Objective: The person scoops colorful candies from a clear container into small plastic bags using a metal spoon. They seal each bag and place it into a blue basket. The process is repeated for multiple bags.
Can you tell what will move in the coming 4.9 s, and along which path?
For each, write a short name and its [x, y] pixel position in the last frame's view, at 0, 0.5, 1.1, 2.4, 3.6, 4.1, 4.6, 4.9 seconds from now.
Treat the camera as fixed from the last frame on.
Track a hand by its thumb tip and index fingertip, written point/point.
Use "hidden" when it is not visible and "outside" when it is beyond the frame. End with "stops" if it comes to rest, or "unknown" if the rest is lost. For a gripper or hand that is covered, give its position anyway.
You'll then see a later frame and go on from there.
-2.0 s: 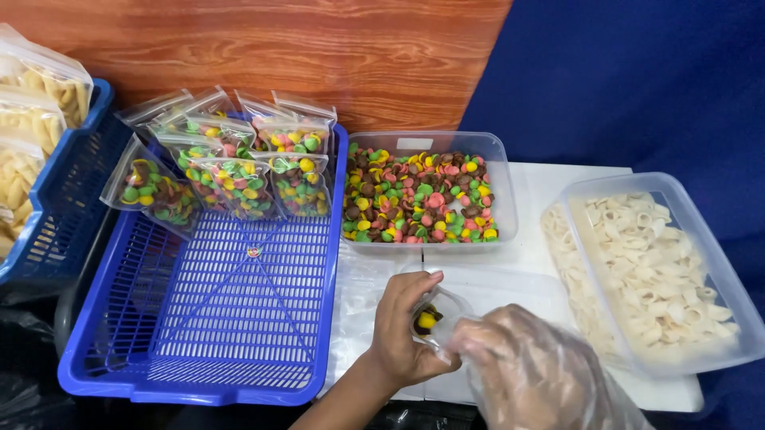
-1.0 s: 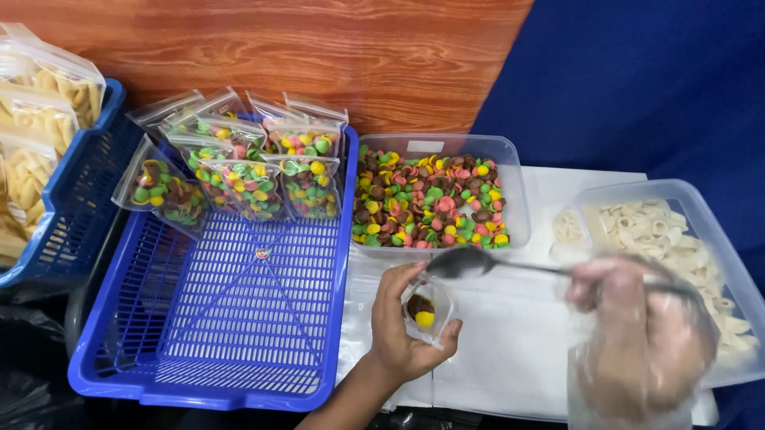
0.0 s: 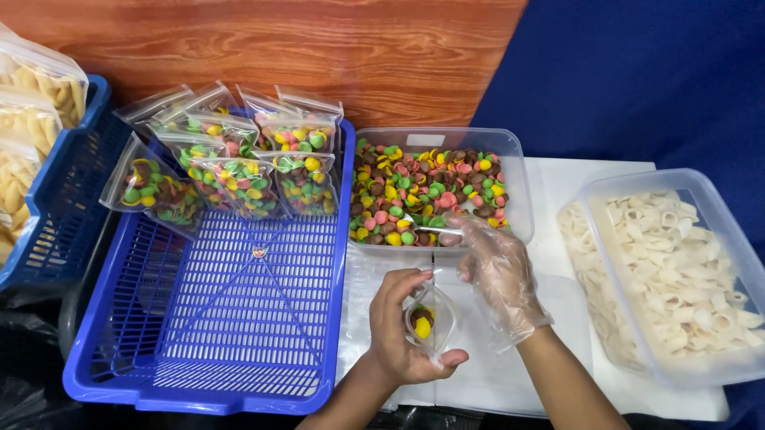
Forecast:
metal spoon: [445, 231] [514, 213] [529, 266] [459, 316] [471, 174] [478, 182] [524, 215] [524, 241]
small clear zip bag: [428, 320] [423, 289] [430, 294] [422, 305] [413, 300] [414, 295] [412, 280] [412, 280]
left hand: [465, 357]/[425, 275] [470, 301]/[422, 246] [480, 306]/[423, 245] [455, 321]/[413, 261] [452, 314]/[408, 258] [457, 303]/[407, 254] [461, 284]/[411, 242] [460, 282]/[410, 240]
right hand: [467, 222]/[449, 217] [561, 207]/[545, 210] [597, 254]/[572, 269] [512, 352]/[477, 336] [499, 162]/[480, 161] [511, 171]/[501, 172] [575, 199]/[564, 212] [585, 223]/[569, 236]

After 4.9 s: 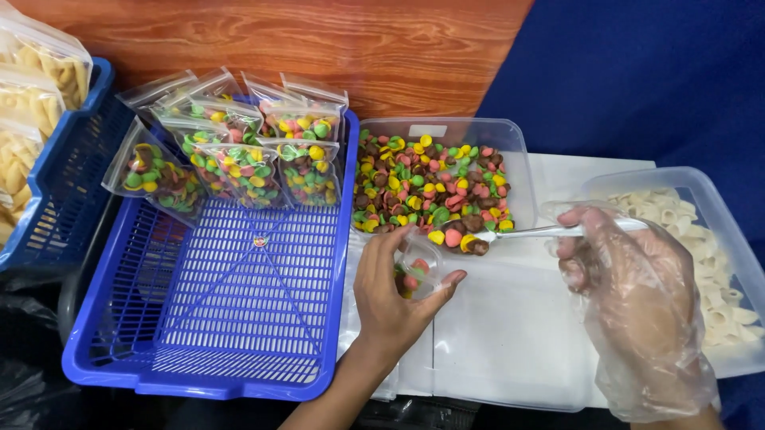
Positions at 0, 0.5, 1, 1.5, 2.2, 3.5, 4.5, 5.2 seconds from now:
metal spoon: [526, 233] [452, 275] [469, 297] [461, 334] [494, 328] [475, 327] [446, 330] [443, 331]
small clear zip bag: [414, 270] [416, 277] [415, 283] [433, 304] [433, 314] [439, 322] [432, 310] [425, 318]
left hand: [462, 273]/[413, 231] [454, 284]/[407, 233] [452, 291]/[400, 242] [464, 313]/[426, 271] [454, 314]/[431, 268] [449, 322]/[442, 280] [457, 315]/[432, 269] [456, 320]/[428, 278]
right hand: [587, 216]/[570, 228] [501, 320]/[467, 292] [521, 336]/[488, 328] [500, 320]/[492, 293] [502, 366]/[499, 364] [516, 390]/[485, 361] [479, 387]/[476, 386] [469, 390]/[461, 381]

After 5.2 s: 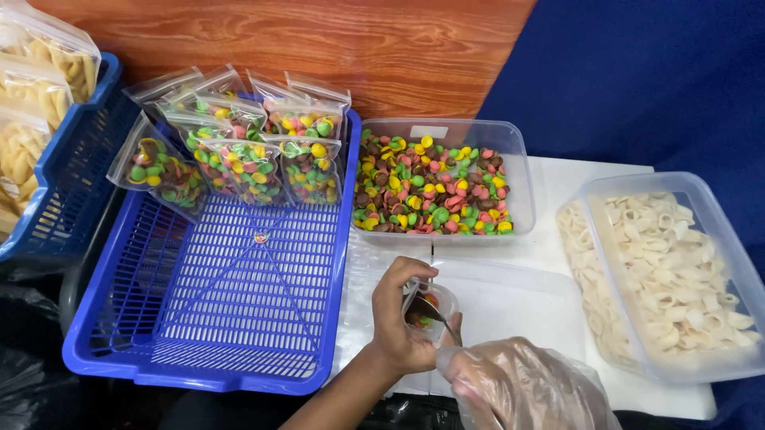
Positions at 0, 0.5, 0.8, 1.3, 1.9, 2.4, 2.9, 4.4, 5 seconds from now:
metal spoon: [445, 324] [535, 206] [521, 197] [474, 216] [457, 219] [490, 218] [492, 218] [548, 224] [524, 269]
small clear zip bag: [427, 311] [410, 297] [411, 304] [412, 304] [415, 299] [411, 300] [410, 297] [431, 279] [440, 279]
left hand: [458, 313]/[431, 271] [450, 306]/[407, 257] [450, 309]/[410, 262] [451, 309]/[410, 262] [452, 307]/[414, 262] [447, 305]/[409, 262] [445, 303]/[408, 261] [484, 310]/[421, 238] [488, 307]/[425, 239]
right hand: [469, 381]/[461, 373] [597, 218]/[574, 215] [547, 210]/[532, 200] [503, 218]/[485, 215] [486, 220]/[469, 218] [528, 211]/[500, 213] [519, 210]/[495, 216] [609, 211]/[625, 251] [573, 265]/[540, 272]

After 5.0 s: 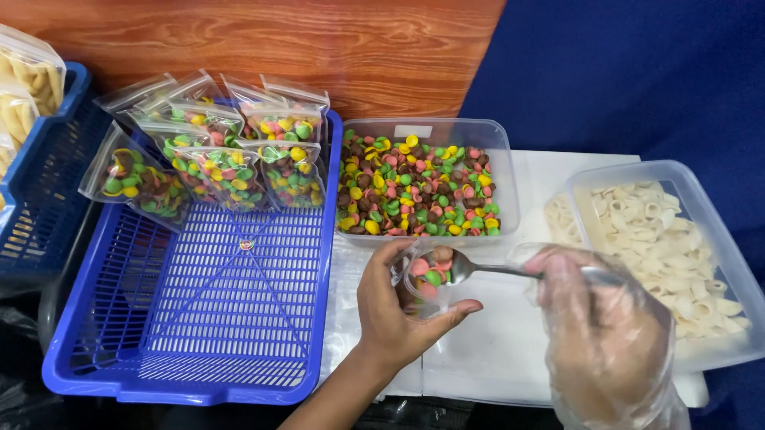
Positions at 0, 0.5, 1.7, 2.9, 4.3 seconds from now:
metal spoon: [508, 270] [474, 299] [404, 135] [455, 177] [456, 287]
small clear zip bag: [426, 282] [417, 295] [394, 298] [398, 291] [421, 277]
left hand: [474, 309]/[408, 242] [463, 312]/[404, 252] [429, 311]/[380, 254] [434, 306]/[387, 252] [462, 294]/[405, 236]
right hand: [556, 264]/[524, 272] [528, 330]/[499, 326] [430, 136]/[410, 136] [482, 151]/[471, 157] [493, 283]/[468, 274]

